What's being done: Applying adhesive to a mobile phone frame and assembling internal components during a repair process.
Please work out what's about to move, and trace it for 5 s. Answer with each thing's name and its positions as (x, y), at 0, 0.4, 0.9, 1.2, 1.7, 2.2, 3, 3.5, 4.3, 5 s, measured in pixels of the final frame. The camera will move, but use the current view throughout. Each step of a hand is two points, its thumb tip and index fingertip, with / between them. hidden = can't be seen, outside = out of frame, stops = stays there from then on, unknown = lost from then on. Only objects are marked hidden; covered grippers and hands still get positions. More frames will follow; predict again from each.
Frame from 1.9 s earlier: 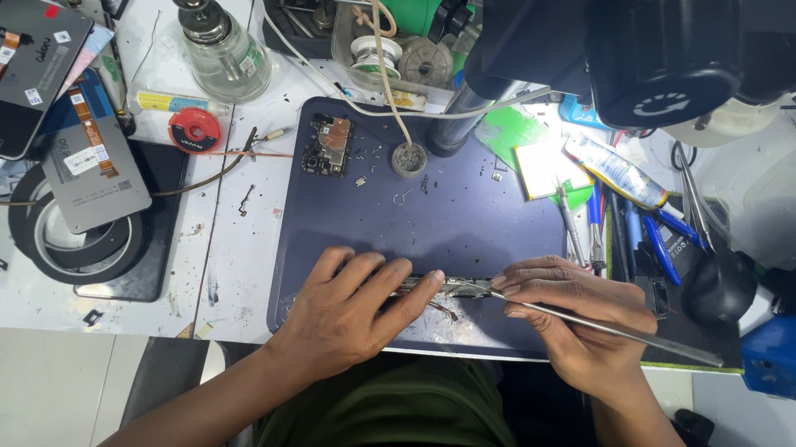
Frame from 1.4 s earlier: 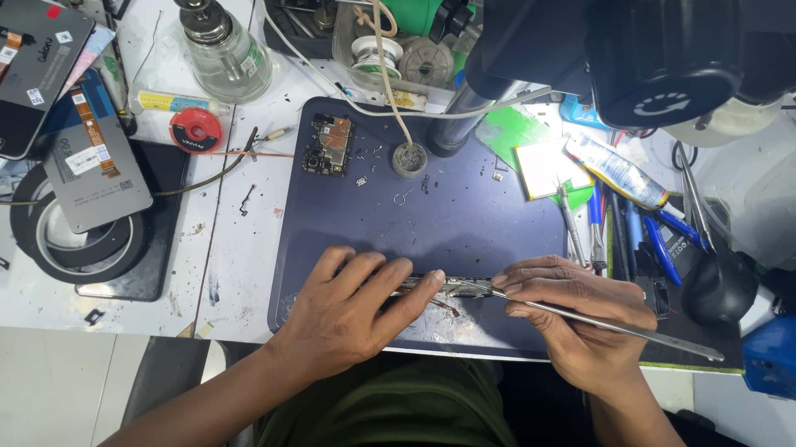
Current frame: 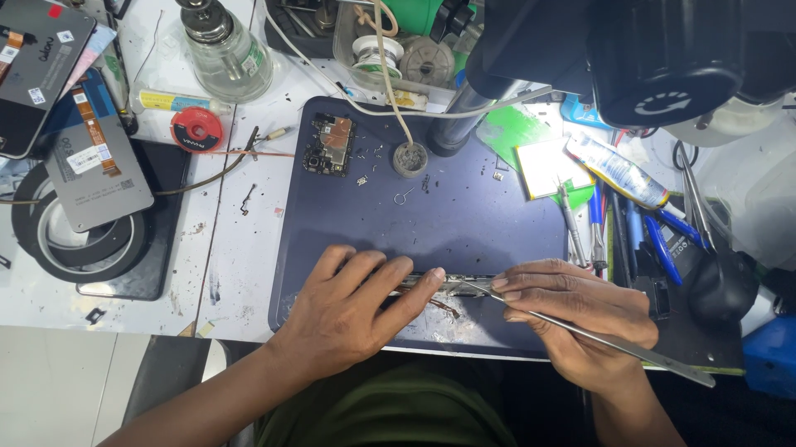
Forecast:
opened phone frame with orange flex cable: (425, 286) (425, 286) (424, 285) (424, 284) (424, 282) (424, 286) (424, 286) (418, 262) (427, 263) (427, 257)
long metal tweezers: (585, 333) (585, 331) (583, 341) (575, 353) (567, 363) (591, 326) (592, 323) (579, 269) (581, 275) (503, 359)
left hand: (414, 277)/(437, 272) (409, 275)/(438, 274) (415, 277)/(437, 272) (412, 279)/(437, 270) (408, 274)/(437, 266) (417, 278)/(438, 272) (416, 277)/(439, 273) (448, 280)/(433, 224) (454, 243)/(456, 248) (467, 269)/(467, 274)
right hand: (503, 311)/(506, 304) (509, 311)/(508, 300) (504, 313)/(506, 305) (498, 319)/(499, 314) (490, 319)/(490, 316) (504, 307)/(513, 296) (512, 303)/(514, 298) (501, 254)/(505, 248) (504, 245)/(506, 247) (481, 288)/(489, 264)

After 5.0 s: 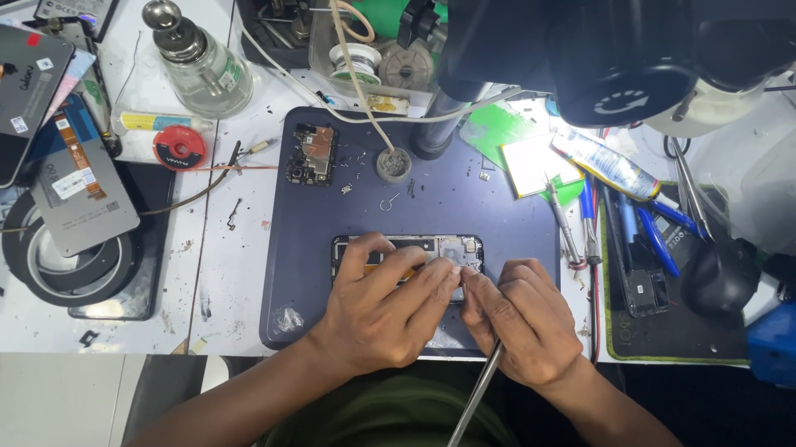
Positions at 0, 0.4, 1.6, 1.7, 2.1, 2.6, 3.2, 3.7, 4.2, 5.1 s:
long metal tweezers: (490, 365) (486, 363) (493, 361) (489, 358) (504, 365) (511, 358) (493, 347) (498, 347) (550, 310) (524, 367)
left hand: (448, 275)/(450, 281) (446, 263)/(445, 275) (446, 268)/(450, 272) (448, 267)/(448, 272) (447, 268)/(452, 273) (446, 274)/(452, 273) (451, 273)/(455, 275) (461, 283)/(455, 287) (456, 281)/(459, 288) (465, 285)/(473, 281)
right hand: (466, 293)/(472, 268) (463, 293)/(468, 270) (467, 291)/(469, 271) (461, 288)/(467, 271) (469, 286)/(471, 272) (469, 289)/(465, 273) (473, 278)/(470, 270) (474, 278)/(476, 267) (495, 271)/(487, 284) (489, 279)/(500, 266)

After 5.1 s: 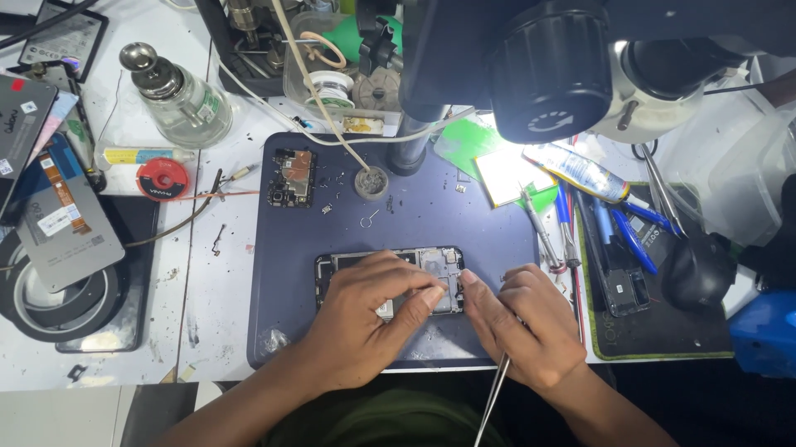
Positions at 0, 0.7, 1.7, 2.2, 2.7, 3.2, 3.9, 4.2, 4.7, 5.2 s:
long metal tweezers: (501, 370) (526, 284) (470, 208) (533, 258) (515, 262) stops
left hand: (438, 294)/(448, 289) (431, 322)/(391, 243) (388, 258)/(395, 241) (414, 248)/(414, 249) (419, 250)/(420, 249) stops
right hand: (466, 286)/(471, 273) (478, 263)/(476, 257) (470, 237)/(462, 259) (472, 269)/(474, 256) (463, 264)/(468, 256) stops

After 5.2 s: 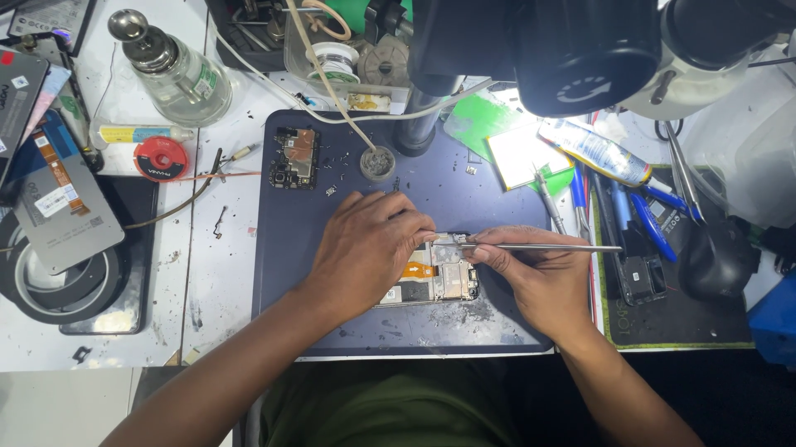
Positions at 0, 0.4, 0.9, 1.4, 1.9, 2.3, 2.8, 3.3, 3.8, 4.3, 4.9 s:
opened phone frame with orange flex cable: (408, 269) (408, 269) (409, 270) (407, 270) (407, 270) (408, 271) (404, 268) (403, 270) (422, 282) (418, 286) (427, 294)
long metal tweezers: (526, 246) (529, 245) (530, 245) (526, 245) (526, 247) (526, 248) (527, 248) (528, 250) (491, 344) (467, 333) (624, 312)
left hand: (429, 231)/(432, 231) (429, 230)/(432, 229) (428, 230)/(432, 230) (427, 230)/(432, 228) (428, 229)/(432, 230) (431, 236)/(426, 218) (430, 310)/(398, 235) (431, 311)/(397, 235) (437, 309)/(415, 259) (430, 307)/(413, 265) (424, 304)/(418, 281)
right hand: (471, 246)/(476, 241) (475, 243)/(480, 240) (472, 245)/(477, 242) (471, 244)/(476, 240) (469, 243)/(473, 239) (470, 245)/(473, 241) (475, 246)/(478, 239) (472, 249)/(478, 242) (456, 295)/(457, 268) (442, 293)/(444, 268) (658, 290)/(593, 298)

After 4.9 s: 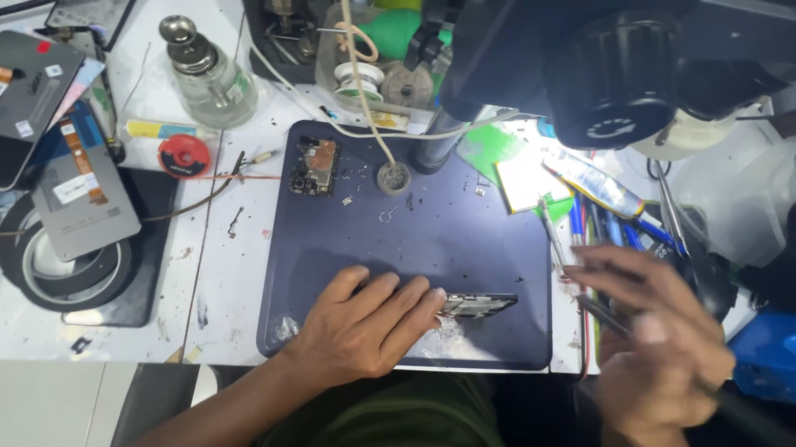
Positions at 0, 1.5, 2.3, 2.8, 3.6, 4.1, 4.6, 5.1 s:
long metal tweezers: (628, 332) (584, 342) (583, 339) stops
left hand: (441, 315)/(435, 293) (438, 300)/(442, 299) stops
right hand: (662, 312)/(598, 319) (503, 329)/(504, 314) (495, 330)/(504, 309) (501, 331)/(508, 313) (498, 330)/(507, 311) (501, 329)/(505, 317) (493, 327)/(503, 311) (495, 326)/(503, 315)

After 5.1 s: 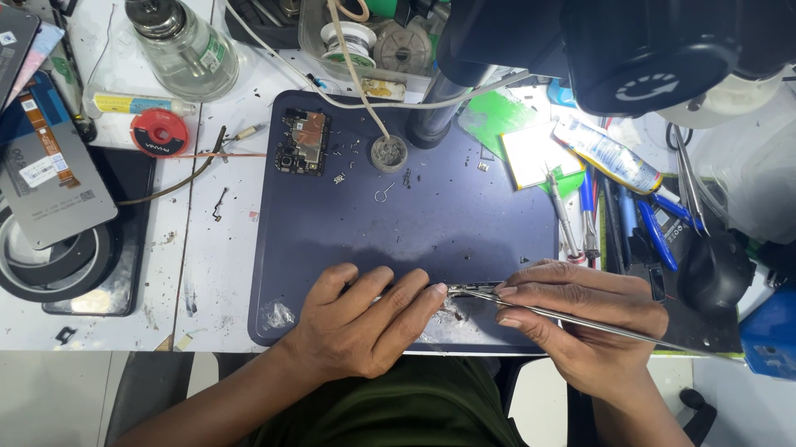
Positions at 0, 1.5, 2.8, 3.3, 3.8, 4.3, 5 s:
opened phone frame with orange flex cable: (444, 293) (442, 290) (442, 300) (440, 298) (440, 297) (435, 280) (413, 290)
long metal tweezers: (595, 325) (576, 367) (594, 332) (599, 326) (596, 332) (563, 282) (477, 179)
left hand: (437, 287)/(437, 287) (438, 286)/(445, 285) (423, 302)/(448, 305) (424, 298)/(445, 306) (417, 301)/(447, 302) (417, 289)/(438, 270) (405, 237)/(462, 282)
right hand: (497, 316)/(506, 304) (485, 335)/(487, 320) (504, 320)/(510, 312) (505, 312)/(508, 304) (500, 321)/(501, 310) (544, 291)/(530, 314) (459, 241)/(452, 192)

